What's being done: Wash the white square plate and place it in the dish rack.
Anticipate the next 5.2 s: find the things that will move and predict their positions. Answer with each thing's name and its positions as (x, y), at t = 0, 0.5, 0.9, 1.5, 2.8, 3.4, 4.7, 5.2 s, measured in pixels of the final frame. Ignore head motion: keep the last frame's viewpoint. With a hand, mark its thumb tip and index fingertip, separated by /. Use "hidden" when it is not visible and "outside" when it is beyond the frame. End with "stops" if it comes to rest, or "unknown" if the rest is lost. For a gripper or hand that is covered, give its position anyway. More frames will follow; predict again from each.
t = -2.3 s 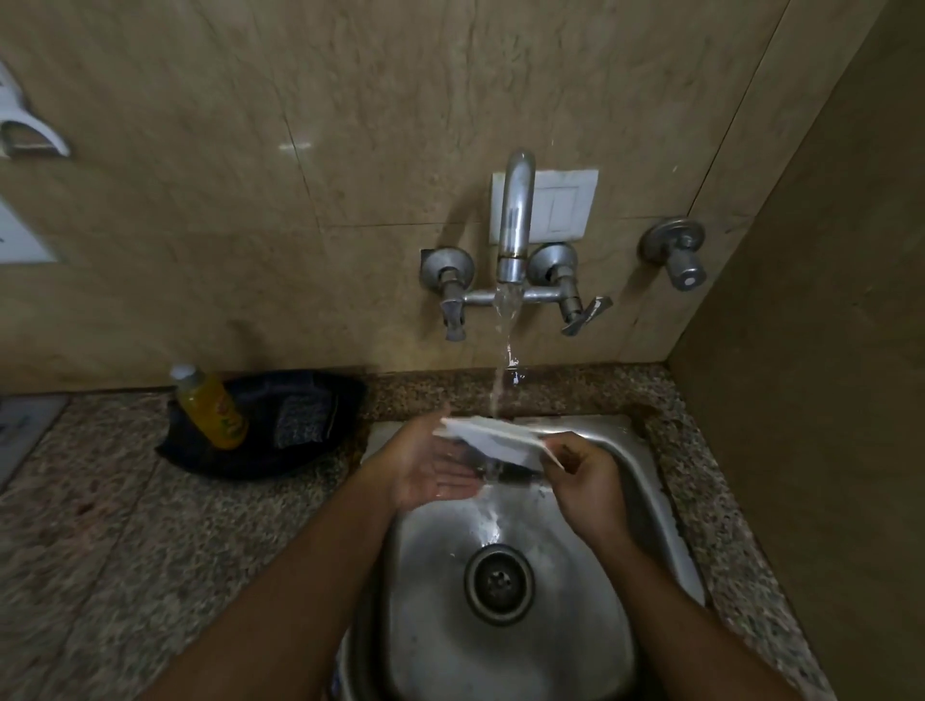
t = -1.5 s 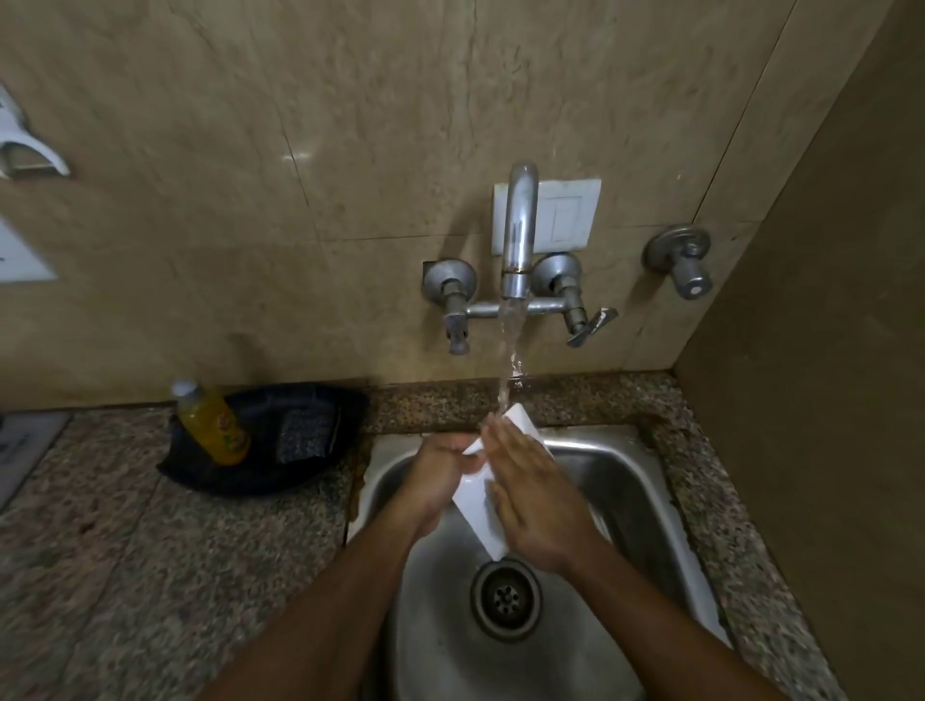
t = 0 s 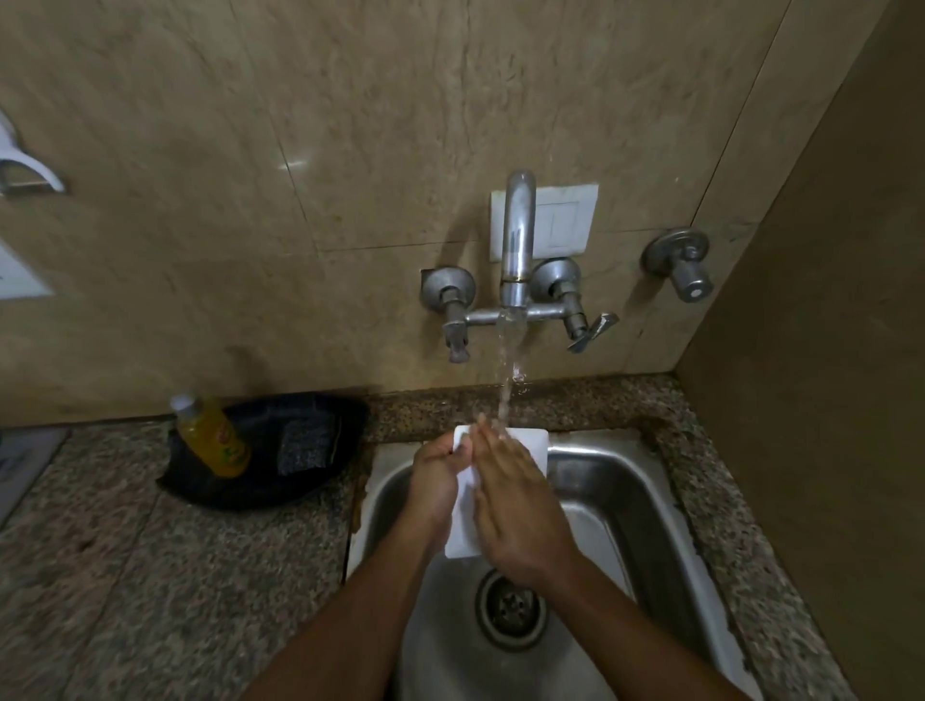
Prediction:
white square plate: (491, 489) (490, 489) (487, 482) (487, 497) (461, 476) (494, 457) (546, 439) (480, 442)
left hand: (469, 439)/(488, 438) (467, 440)/(483, 437) (457, 442)/(473, 437) (479, 460)/(482, 458) (420, 455)/(430, 451) (458, 437)/(467, 436) (508, 417)/(528, 414) (437, 412)/(448, 420)
right hand: (478, 478)/(477, 425) (489, 487)/(488, 427) (477, 497)/(478, 433) (502, 437)/(490, 443) (505, 465)/(492, 449) (476, 497)/(488, 438) (576, 437)/(570, 428) (512, 440)/(507, 429)

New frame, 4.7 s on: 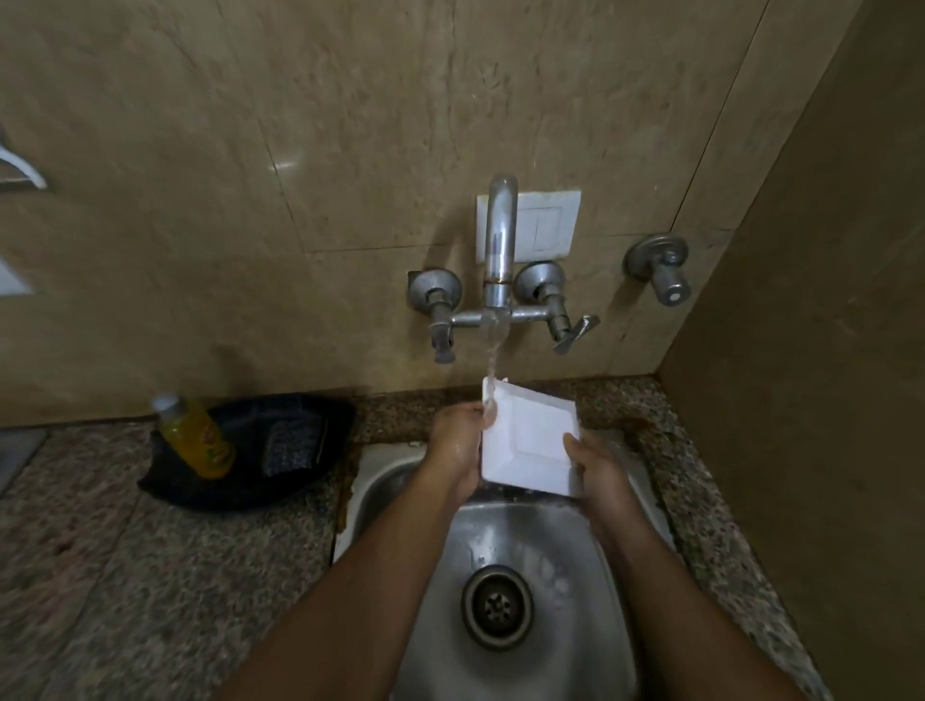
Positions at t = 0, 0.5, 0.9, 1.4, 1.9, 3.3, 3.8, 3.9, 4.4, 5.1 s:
white square plate: (530, 439) (465, 443) (496, 452) (489, 456) (489, 469) (437, 517) (446, 483) (444, 485) (447, 501) (421, 512)
left hand: (493, 418)/(513, 415) (423, 413)/(434, 421) (440, 416)/(465, 433) (446, 457)/(458, 439) (450, 432)/(467, 449) (421, 482)/(427, 476) (411, 478)/(404, 446) (415, 484)/(406, 455) (416, 498)/(410, 477) (381, 515)/(374, 515)
right hand: (560, 438)/(555, 429) (497, 440)/(492, 430) (529, 462)/(528, 436) (538, 498)/(529, 469) (550, 465)/(536, 420) (453, 528)/(448, 496) (488, 484)/(490, 472) (485, 484)/(483, 473) (483, 500)/(488, 500) (463, 505)/(470, 532)

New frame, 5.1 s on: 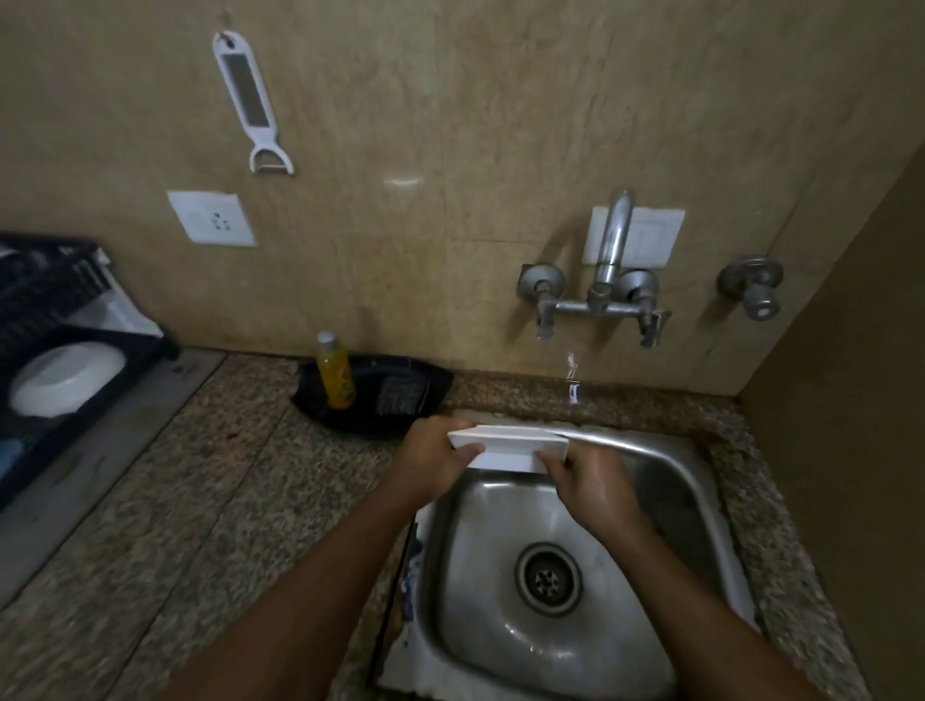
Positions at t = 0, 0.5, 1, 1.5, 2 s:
white square plate: (509, 448) (365, 444) outside outside outside
left hand: (477, 445)/(470, 445) (323, 435)/(334, 422) outside outside outside
right hand: (544, 449)/(546, 471) (392, 438)/(374, 404) outside outside outside

